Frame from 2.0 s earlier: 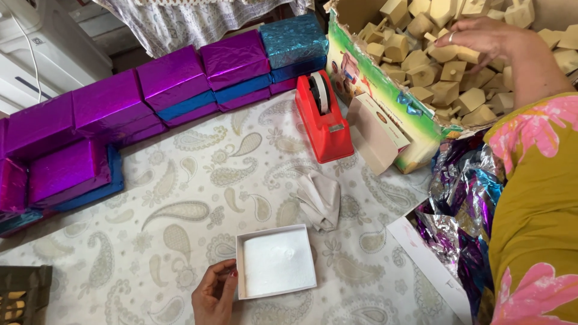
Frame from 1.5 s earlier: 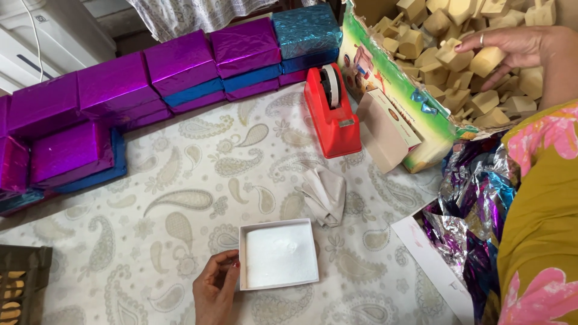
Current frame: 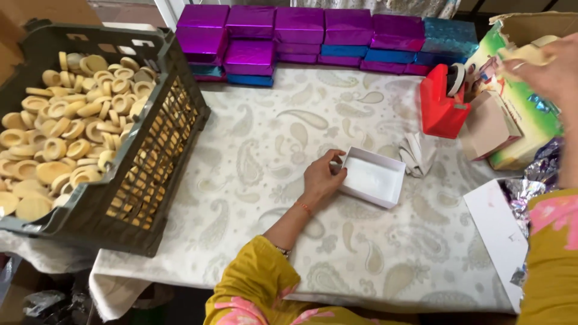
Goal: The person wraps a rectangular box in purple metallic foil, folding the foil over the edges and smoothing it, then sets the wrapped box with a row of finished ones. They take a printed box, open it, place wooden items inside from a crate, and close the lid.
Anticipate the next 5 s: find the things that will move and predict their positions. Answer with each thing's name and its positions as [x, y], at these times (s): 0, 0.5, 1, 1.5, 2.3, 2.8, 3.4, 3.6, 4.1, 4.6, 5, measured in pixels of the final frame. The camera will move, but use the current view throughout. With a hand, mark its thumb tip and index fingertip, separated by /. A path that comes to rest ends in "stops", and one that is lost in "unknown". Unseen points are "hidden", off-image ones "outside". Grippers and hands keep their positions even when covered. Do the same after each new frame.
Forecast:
white open cardboard box tray: [371, 177] [370, 179] [363, 179] [352, 177] [354, 184] stops
wooden spinning top: [524, 57] [415, 154] [398, 157] [397, 152] [363, 154] [348, 169] [346, 171] [342, 171] [341, 172] stops
wooden spinning top: hidden [433, 149] [417, 147] [412, 143] [405, 145] stops
left hand: [346, 171]/[344, 154] [344, 168]/[342, 149] [338, 169]/[337, 152] [325, 173]/[321, 151] [334, 174]/[330, 158] [332, 177]/[330, 155] [333, 177]/[331, 154] [334, 175]/[331, 154] [339, 178]/[332, 154] [343, 185]/[333, 153] [335, 182]/[331, 151]
right hand: [503, 86]/[536, 77] [413, 151]/[428, 145] [391, 160]/[406, 151] [387, 156]/[403, 146] [363, 165]/[370, 144] [357, 186]/[344, 170] [353, 180]/[354, 169] [354, 182]/[350, 168] [395, 151]/[396, 147] [353, 181]/[354, 175] [351, 187]/[347, 170]

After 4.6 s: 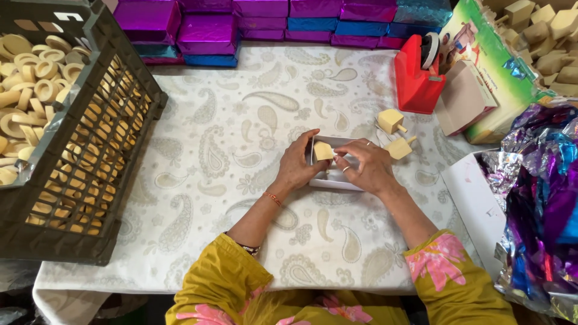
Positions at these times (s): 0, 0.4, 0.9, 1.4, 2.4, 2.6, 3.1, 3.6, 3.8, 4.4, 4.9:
wooden spinning top: [399, 148] [399, 148] [399, 148] [399, 148] [390, 150] [392, 151] [391, 134] [347, 153] [344, 154] [341, 159] [340, 158]
left hand: [328, 163]/[317, 131] [320, 161]/[315, 129] [317, 156]/[318, 134] [315, 154]/[318, 138] [318, 165]/[321, 139] [322, 168]/[324, 140] [320, 171]/[325, 141] [323, 171]/[325, 139] [323, 171]/[326, 139] [325, 165]/[324, 138] [321, 165]/[324, 138]
right hand: [337, 159]/[339, 153] [335, 165]/[332, 148] [332, 170]/[333, 155] [329, 174]/[327, 154] [394, 141]/[401, 126] [393, 161]/[388, 138] [385, 135]/[397, 122] [342, 147]/[352, 140] [337, 151]/[349, 146] [342, 170]/[338, 150] [340, 172]/[338, 152]

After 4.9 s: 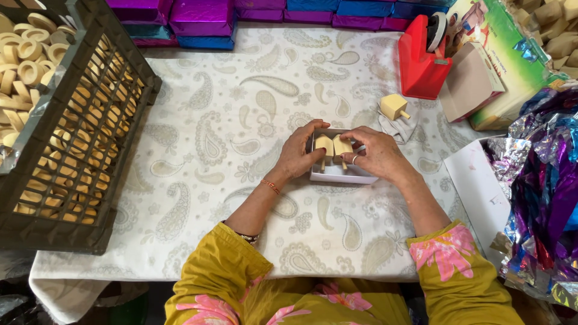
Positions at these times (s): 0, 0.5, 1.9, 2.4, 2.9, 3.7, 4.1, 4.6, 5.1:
wooden spinning top: [394, 107] [393, 107] [357, 139] [359, 143] [362, 145] [362, 145] [360, 147] stops
left hand: [323, 154]/[326, 126] [322, 147]/[321, 123] [332, 158]/[327, 125] [332, 157]/[327, 125] [332, 157]/[327, 125] [332, 158]/[317, 138] [332, 159]/[326, 138] [330, 163]/[332, 138] [330, 163]/[326, 136]
right hand: [342, 160]/[341, 140] [399, 112]/[406, 100] [367, 133]/[369, 137] [366, 149]/[368, 145] [367, 151]/[368, 137] [355, 161]/[351, 137] [349, 161]/[348, 139] [356, 155]/[353, 139] [345, 163]/[342, 137]

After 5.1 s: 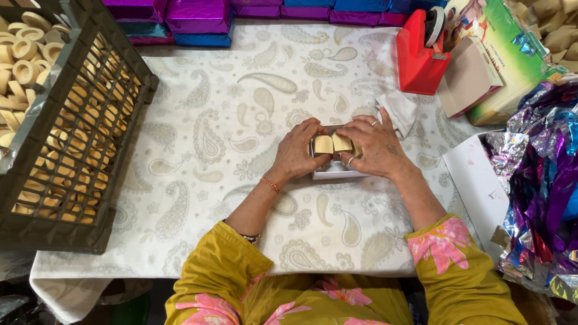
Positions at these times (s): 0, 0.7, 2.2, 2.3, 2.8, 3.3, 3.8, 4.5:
printed cardboard box lid: [470, 77] [470, 77] [470, 77] [472, 74] [477, 62] [345, 124] [353, 111] [347, 138]
left hand: [328, 160]/[324, 133] [329, 159]/[316, 135] [300, 118]/[295, 110] [301, 119]/[296, 111] [312, 125]/[304, 114] [322, 135]/[311, 108] [317, 134]/[316, 112] [310, 136]/[318, 119]
right hand: [344, 159]/[340, 134] [356, 156]/[352, 132] [412, 98]/[440, 79] [428, 97]/[466, 78] [439, 96]/[494, 86] [354, 127]/[366, 98] [371, 118]/[385, 91] [413, 96]/[390, 102]

